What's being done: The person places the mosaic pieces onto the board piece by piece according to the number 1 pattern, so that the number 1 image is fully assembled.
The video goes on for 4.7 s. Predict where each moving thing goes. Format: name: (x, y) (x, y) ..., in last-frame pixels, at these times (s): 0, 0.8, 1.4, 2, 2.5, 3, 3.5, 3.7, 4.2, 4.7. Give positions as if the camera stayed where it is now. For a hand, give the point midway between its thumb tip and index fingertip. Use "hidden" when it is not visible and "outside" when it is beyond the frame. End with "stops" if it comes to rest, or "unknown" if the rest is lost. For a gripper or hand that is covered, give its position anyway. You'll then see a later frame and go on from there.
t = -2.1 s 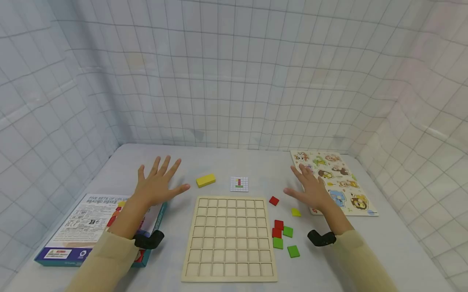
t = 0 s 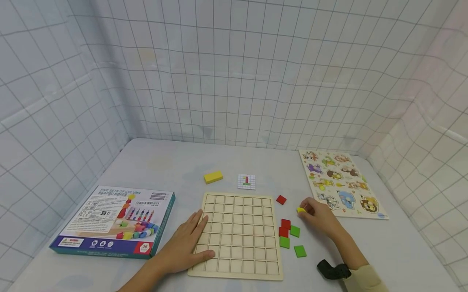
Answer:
yellow triangle tile: (301, 210) (279, 204) (258, 205) (238, 206) (229, 206) stops
right hand: (292, 212) (270, 206) (248, 206) (229, 208) (220, 207) (219, 208) (221, 206) (223, 206) (236, 204) (254, 200)

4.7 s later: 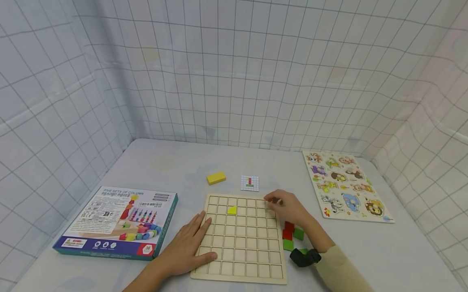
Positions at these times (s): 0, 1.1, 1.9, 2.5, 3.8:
red square tile: hidden (284, 200) (284, 201) (282, 201) (258, 210)
right hand: (258, 202) (275, 201) (276, 202) (276, 198) (250, 206)

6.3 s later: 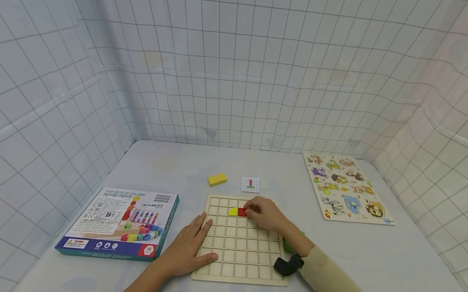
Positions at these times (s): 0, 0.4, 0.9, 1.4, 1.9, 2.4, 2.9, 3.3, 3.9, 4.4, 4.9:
red square tile: (290, 228) (290, 228) (290, 228) (290, 228) (290, 228) (289, 227) (289, 227) (286, 225) (277, 223) (270, 221) (259, 220)
right hand: (237, 210) (244, 211) (257, 210) (271, 214) (278, 226) (280, 227) (280, 224) (276, 219) (267, 217) (259, 215) (249, 215)

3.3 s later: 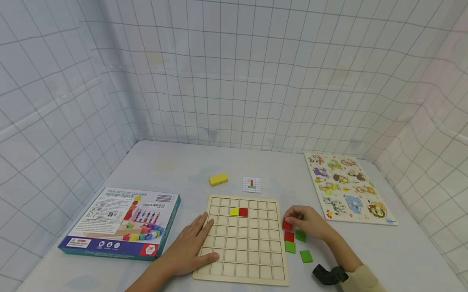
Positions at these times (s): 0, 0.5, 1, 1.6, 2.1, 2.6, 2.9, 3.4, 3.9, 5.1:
red square tile: (287, 225) (279, 223) (272, 221) (260, 220) (249, 219) (243, 222) stops
right hand: (278, 219) (268, 217) (261, 215) (250, 215) (238, 215) (233, 217) (234, 218) (235, 218) (244, 219) (272, 223)

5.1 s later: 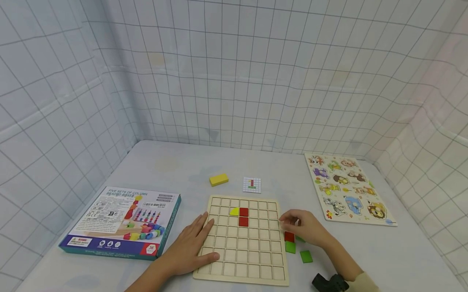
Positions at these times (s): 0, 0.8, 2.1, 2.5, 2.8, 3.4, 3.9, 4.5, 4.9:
red square tile: (290, 237) (290, 236) (276, 231) (268, 229) (263, 228) (250, 229) (243, 232) stops
right hand: (272, 223) (277, 235) (264, 225) (256, 222) (250, 222) (238, 223) (232, 227) (234, 232) (237, 231)

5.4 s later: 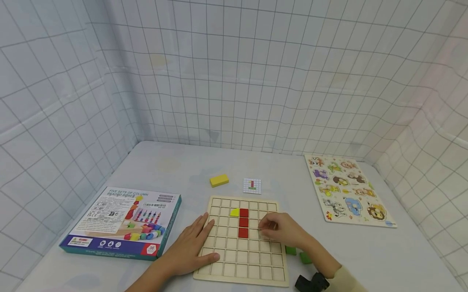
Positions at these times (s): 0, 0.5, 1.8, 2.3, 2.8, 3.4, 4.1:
green square tile: hidden hidden (301, 236) (301, 235) (300, 237) (288, 231) (274, 226)
right hand: (252, 231) (264, 230) (289, 232) (290, 235) (288, 230) (276, 224) (263, 218)

